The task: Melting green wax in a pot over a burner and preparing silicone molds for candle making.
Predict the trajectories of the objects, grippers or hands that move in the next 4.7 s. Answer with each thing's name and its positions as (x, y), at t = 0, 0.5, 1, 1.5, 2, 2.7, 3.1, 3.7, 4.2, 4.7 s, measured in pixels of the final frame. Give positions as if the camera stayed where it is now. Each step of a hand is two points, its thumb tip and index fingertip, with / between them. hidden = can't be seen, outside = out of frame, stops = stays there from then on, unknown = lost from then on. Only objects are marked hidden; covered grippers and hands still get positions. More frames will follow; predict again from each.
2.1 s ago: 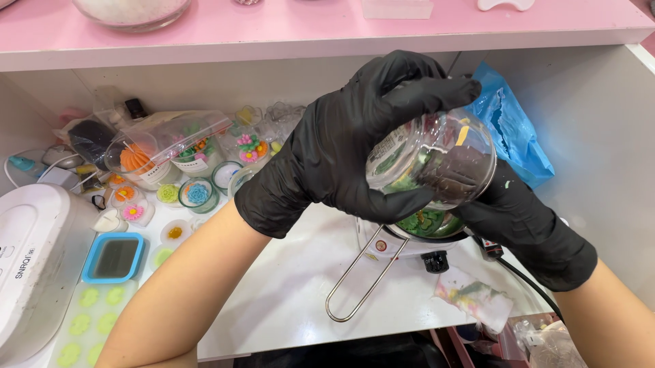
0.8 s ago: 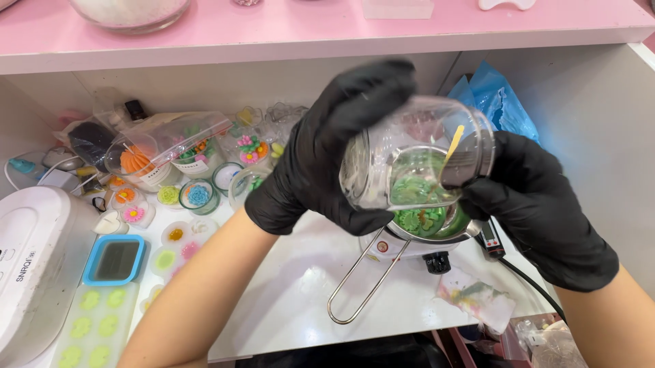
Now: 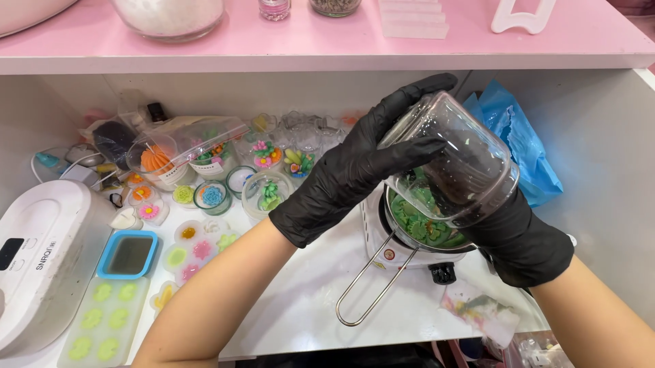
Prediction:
clear glass jar: (450, 158) (445, 161) (447, 155) (447, 155) (448, 157) (443, 154) (442, 155) (449, 156) (439, 157) (429, 156)
left hand: (434, 151)/(440, 88) (434, 153)/(444, 84) (448, 164)/(448, 80) (446, 174)/(444, 83) (452, 185)/(461, 82) (447, 183)/(455, 80) (446, 192)/(455, 85) (441, 199)/(470, 91) (434, 195)/(458, 92) (425, 195)/(438, 93)
right hand: (430, 175)/(429, 137) (436, 192)/(433, 162) (456, 199)/(452, 171) (454, 199)/(459, 172) (443, 213)/(445, 173) (451, 200)/(443, 175) (447, 203)/(448, 172) (456, 208)/(450, 174) (443, 196)/(440, 173) (456, 201)/(446, 178)

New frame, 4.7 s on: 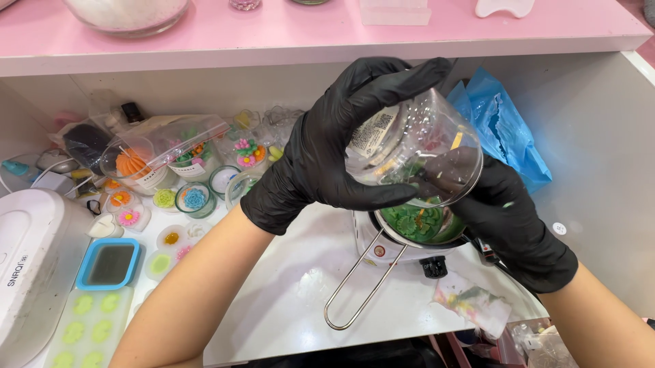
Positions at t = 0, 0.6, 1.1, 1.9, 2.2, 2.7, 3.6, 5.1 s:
clear glass jar: (414, 148) (424, 165) (418, 165) (411, 154) (385, 144) (317, 169) (245, 318) hidden
left hand: (413, 190)/(421, 81) (409, 194)/(413, 92) (399, 193)/(404, 92) (394, 187)/(396, 84) (351, 146)/(355, 75) (249, 164)/(314, 147) outside/(209, 289) unknown
right hand: (445, 193)/(435, 170) (434, 181)/(432, 170) (470, 177)/(440, 155) (449, 195)/(434, 174) (437, 220)/(425, 198) (439, 203)/(426, 189) (312, 357)/(276, 334) (321, 288)/(292, 257)

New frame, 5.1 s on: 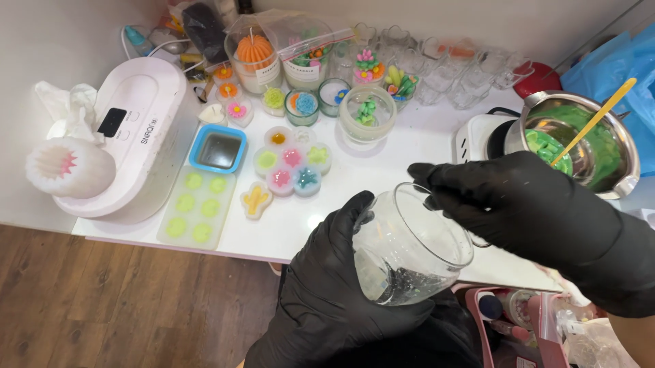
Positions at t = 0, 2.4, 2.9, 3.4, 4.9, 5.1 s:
steel melting pot with wire handle: (573, 145) (573, 145) (573, 145) (573, 145) (570, 168) (565, 167)
long gold stirring spoon: (594, 123) (594, 123) (594, 123) (594, 123) (629, 165) (599, 181)

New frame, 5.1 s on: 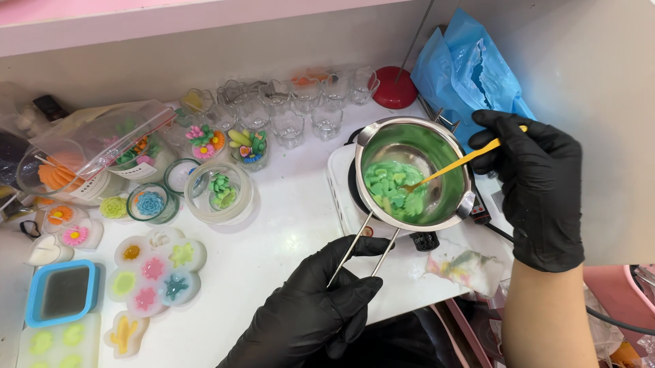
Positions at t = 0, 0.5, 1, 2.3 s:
long gold stirring spoon: (466, 159) (481, 136) (462, 159) (427, 169)
left hand: (379, 284)/(385, 249) (372, 281)/(382, 247) (371, 278)/(379, 246) (353, 267)/(371, 238)
right hand: (507, 121)/(486, 120) (528, 109)/(510, 103) (510, 121)/(490, 120) (470, 171)/(467, 162)

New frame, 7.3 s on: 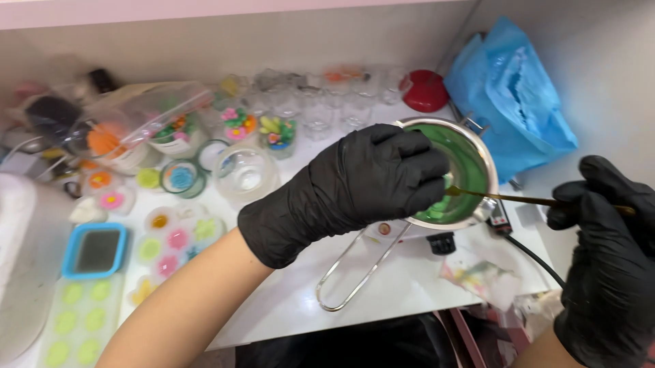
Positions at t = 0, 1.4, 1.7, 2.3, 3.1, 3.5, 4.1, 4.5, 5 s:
left hand: (411, 190)/(431, 178) (312, 247)/(345, 239) (313, 268)/(322, 248) (185, 364)/(163, 349) outside outside unknown

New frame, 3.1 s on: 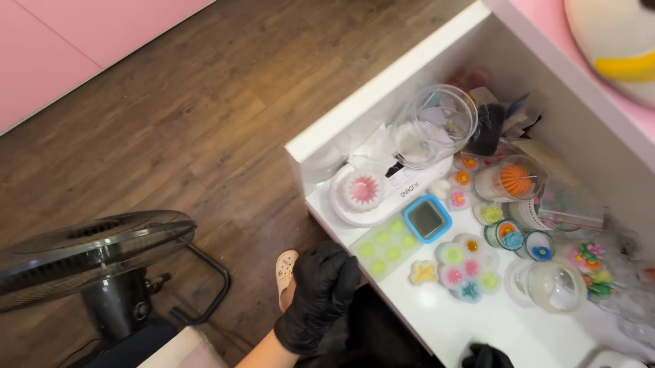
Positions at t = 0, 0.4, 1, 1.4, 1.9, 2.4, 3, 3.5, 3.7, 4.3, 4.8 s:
left hand: (352, 262)/(345, 270) (192, 348)/(187, 336) outside outside outside (252, 1)/(242, 8) (432, 74)/(427, 72) (406, 159)/(402, 151) (396, 182)/(396, 170) (288, 231)/(308, 221) (302, 218)/(315, 207)
right hand: (472, 334)/(467, 333) outside/(512, 364) (313, 216)/(276, 209) (192, 64)/(184, 82) outside (519, 69)/(531, 65) (570, 292)/(571, 291) (591, 353)/(607, 355) outside (433, 339)/outside outside

